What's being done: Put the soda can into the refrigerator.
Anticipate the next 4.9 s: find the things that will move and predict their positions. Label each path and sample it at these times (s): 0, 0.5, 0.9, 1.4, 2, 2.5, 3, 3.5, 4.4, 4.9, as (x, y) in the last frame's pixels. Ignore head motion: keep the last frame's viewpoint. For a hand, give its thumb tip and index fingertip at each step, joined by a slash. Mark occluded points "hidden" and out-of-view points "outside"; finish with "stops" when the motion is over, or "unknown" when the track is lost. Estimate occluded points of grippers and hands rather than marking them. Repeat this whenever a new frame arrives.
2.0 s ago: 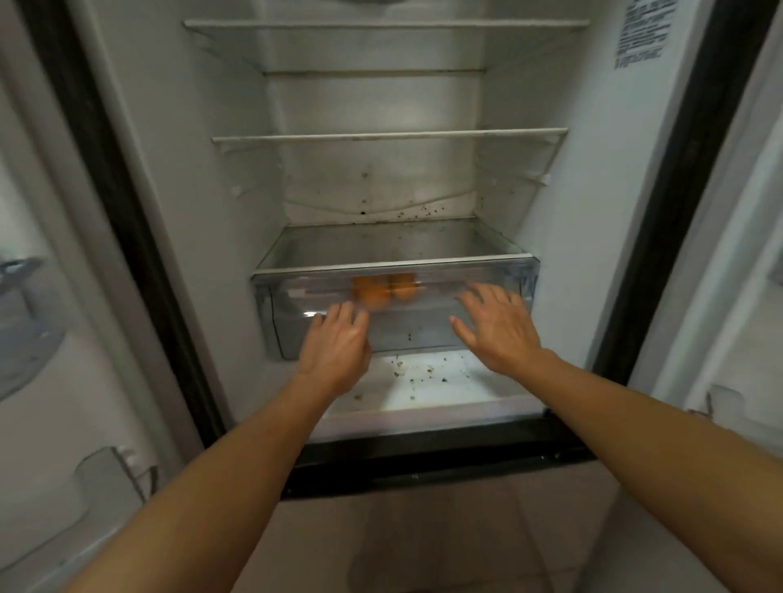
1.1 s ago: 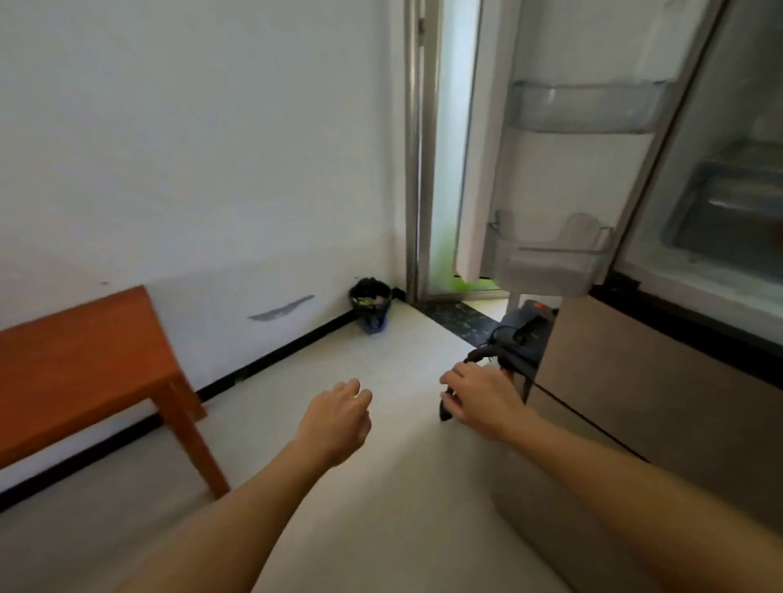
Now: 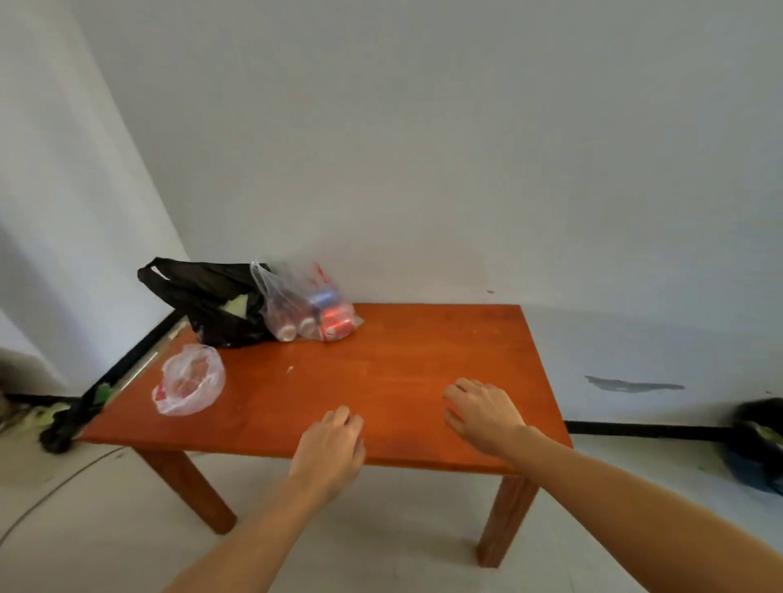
blue soda can: (324, 298) (324, 298) (324, 298) (324, 298) (324, 298) (326, 299) (325, 304) (300, 297) (317, 279) (371, 337)
red soda can: hidden hidden hidden hidden (318, 295) (318, 295) (318, 295) (313, 307) (328, 271) (377, 366)
clear plastic bag with red print: (307, 306) (307, 306) (298, 300) (307, 315) (324, 325) (323, 333) (319, 329) (324, 318) stops
left hand: (362, 435)/(361, 428) (256, 339)/(259, 331) (235, 297)/(239, 292) (262, 263)/(265, 262) (300, 299)/(308, 291) (315, 308)/(321, 292) (316, 311)/(317, 300) (296, 306)/(289, 298) (305, 286)/(315, 270) (359, 348)/(378, 320)
right hand: (443, 404)/(443, 394) (317, 321)/(320, 314) (278, 259)/(279, 246) (308, 288)/(313, 292) (324, 284)/(324, 292) (329, 310)/(340, 288) (338, 311)/(345, 307) (317, 314)/(319, 310) (327, 287)/(347, 272) (379, 380)/(421, 364)

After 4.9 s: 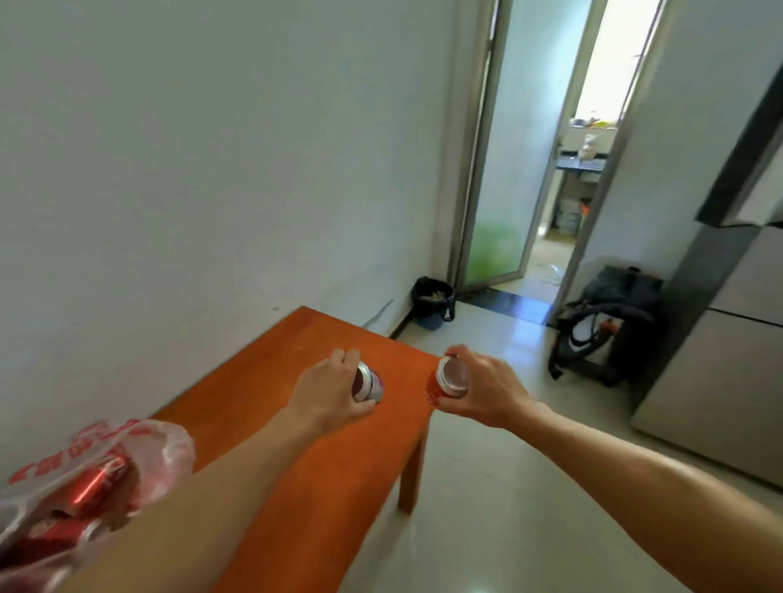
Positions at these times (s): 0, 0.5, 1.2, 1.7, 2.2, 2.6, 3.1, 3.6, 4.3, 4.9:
blue soda can: (366, 384) (708, 402) outside outside outside outside outside outside hidden hidden
red soda can: (448, 379) outside outside outside outside outside outside outside hidden hidden
left hand: (375, 400)/(360, 362) (717, 422)/(703, 379) outside outside outside outside outside (776, 275)/(754, 272) (670, 533)/(641, 533) (343, 557)/(312, 553)
right hand: (434, 398)/(447, 354) outside outside outside outside outside outside outside/(781, 244) (667, 431)/(633, 417) (365, 448)/(338, 437)

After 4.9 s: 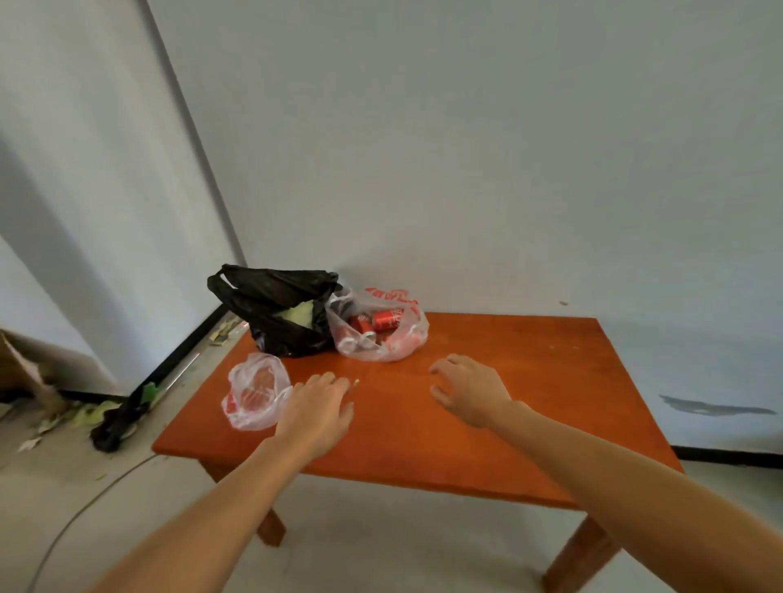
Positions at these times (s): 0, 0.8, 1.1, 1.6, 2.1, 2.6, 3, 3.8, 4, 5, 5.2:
red soda can: (403, 342) (403, 342) (398, 335) (390, 323) (422, 307) (424, 307) (409, 309) (553, 397) outside hidden hidden
red soda can: (387, 320) (387, 320) (387, 320) (387, 320) (394, 321) (385, 308) (372, 298) (488, 347) (611, 452) hidden hidden
clear plastic bag with red print: (378, 324) (384, 330) (388, 337) (385, 337) (380, 312) stops
left hand: (354, 396)/(352, 383) (354, 287)/(361, 288) (359, 311)/(366, 313) (380, 309)/(391, 303) (388, 335)/(391, 308) (389, 313)/(385, 304) (378, 298)/(379, 285) (490, 353)/(508, 338) (609, 463)/(627, 451) unknown
right hand: (429, 384)/(427, 365) (380, 313)/(384, 318) (377, 328)/(376, 326) (386, 329)/(392, 313) (416, 304)/(429, 298) (417, 298)/(432, 300) (403, 315)/(415, 298) (525, 396)/(573, 373) (676, 591)/(772, 577) unknown

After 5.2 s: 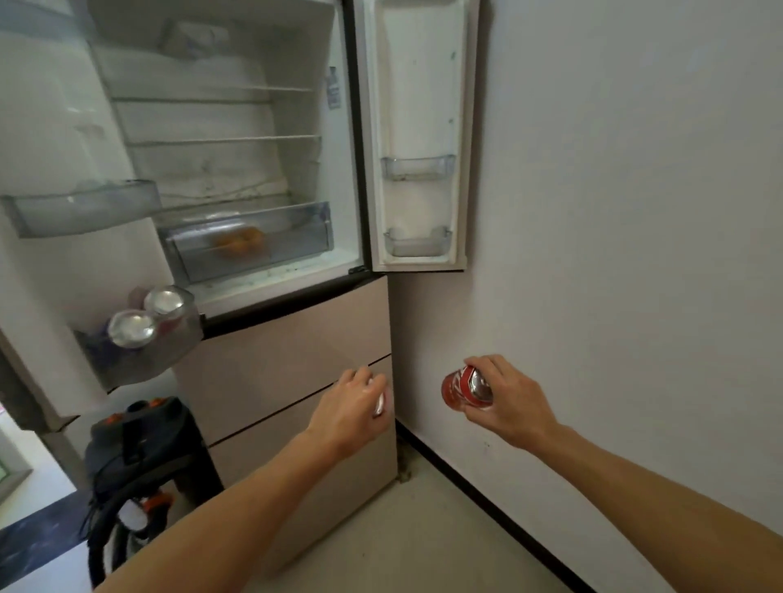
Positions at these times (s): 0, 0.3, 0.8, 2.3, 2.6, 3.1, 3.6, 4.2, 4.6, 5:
red soda can: (466, 388) (455, 294) (439, 228) (428, 233) stops
red soda can: (378, 401) (402, 294) (408, 224) (405, 232) stops
left hand: (390, 402)/(386, 385) (412, 299)/(408, 277) (417, 226)/(410, 208) (393, 260)/(391, 252) (375, 354)/(367, 351) outside unknown
right hand: (461, 414)/(466, 363) (454, 303)/(461, 268) (435, 229)/(444, 202) (428, 247)/(425, 235) (402, 325)/(392, 319) outside unknown

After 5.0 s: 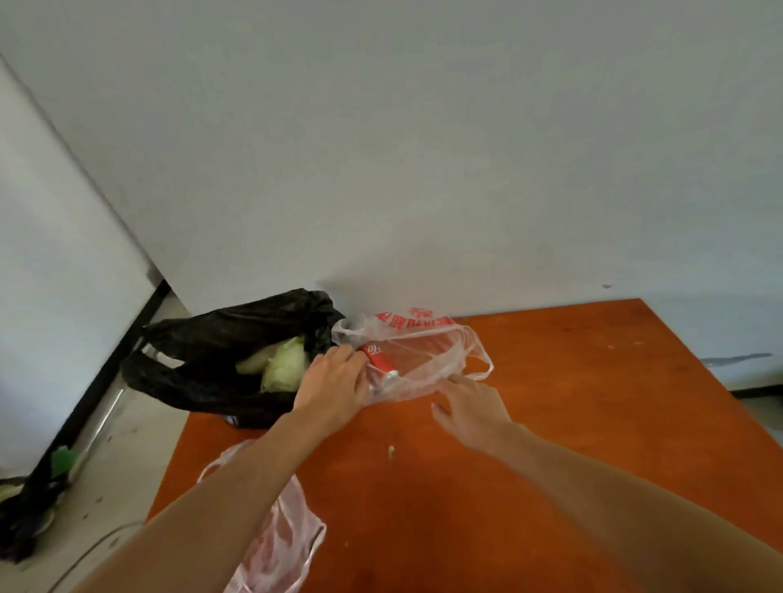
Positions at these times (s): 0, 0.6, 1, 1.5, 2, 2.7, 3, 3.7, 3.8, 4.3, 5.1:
red soda can: (379, 363) (377, 367) (403, 362) (434, 372) (434, 373) (456, 348) (576, 362) hidden hidden hidden hidden
red soda can: (363, 388) (363, 388) (363, 388) (373, 383) (373, 359) (396, 343) (489, 339) outside hidden hidden hidden
clear plastic bag with red print: (411, 355) (415, 346) (408, 361) (399, 379) (421, 378) stops
left hand: (364, 369)/(365, 363) (362, 349)/(377, 334) (363, 368)/(369, 354) (353, 391)/(372, 383) (384, 374)/(375, 353) (407, 357)/(404, 324) (503, 362)/(499, 315) outside unknown
right hand: (432, 399)/(431, 387) (370, 369)/(386, 359) (400, 365)/(410, 339) (424, 381)/(440, 349) (425, 379)/(438, 348) (439, 361)/(463, 327) (558, 382)/(588, 336) unknown

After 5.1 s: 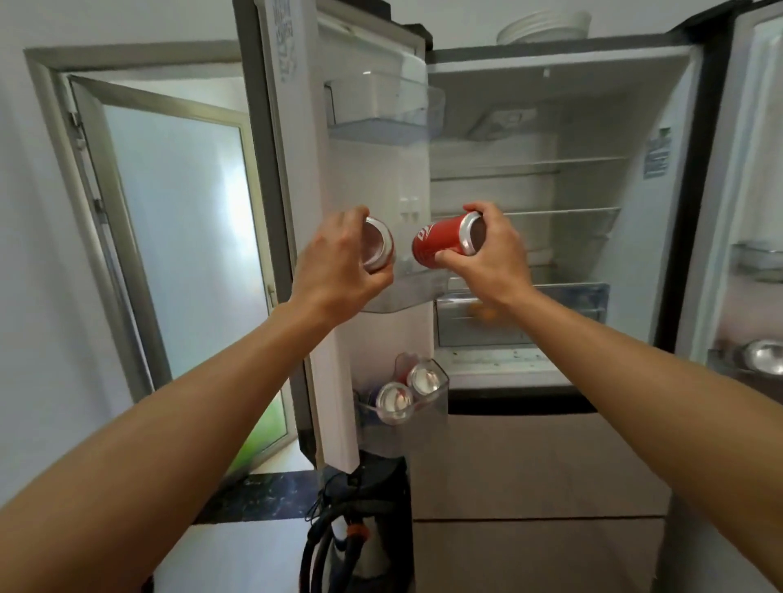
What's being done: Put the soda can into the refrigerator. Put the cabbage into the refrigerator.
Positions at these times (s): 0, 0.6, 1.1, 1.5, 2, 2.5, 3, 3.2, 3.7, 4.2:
red soda can: (448, 240) (417, 248) (420, 249) (445, 249) hidden hidden hidden hidden hidden hidden
red soda can: (373, 245) (385, 251) (399, 255) (404, 258) hidden hidden hidden hidden hidden hidden
left hand: (397, 266)/(369, 213) (397, 262)/(366, 230) (403, 261)/(379, 225) (371, 370)/(354, 347) outside unknown
right hand: (434, 256)/(464, 207) (396, 251)/(416, 224) (420, 244)/(416, 221) (417, 321)/(409, 294) outside unknown

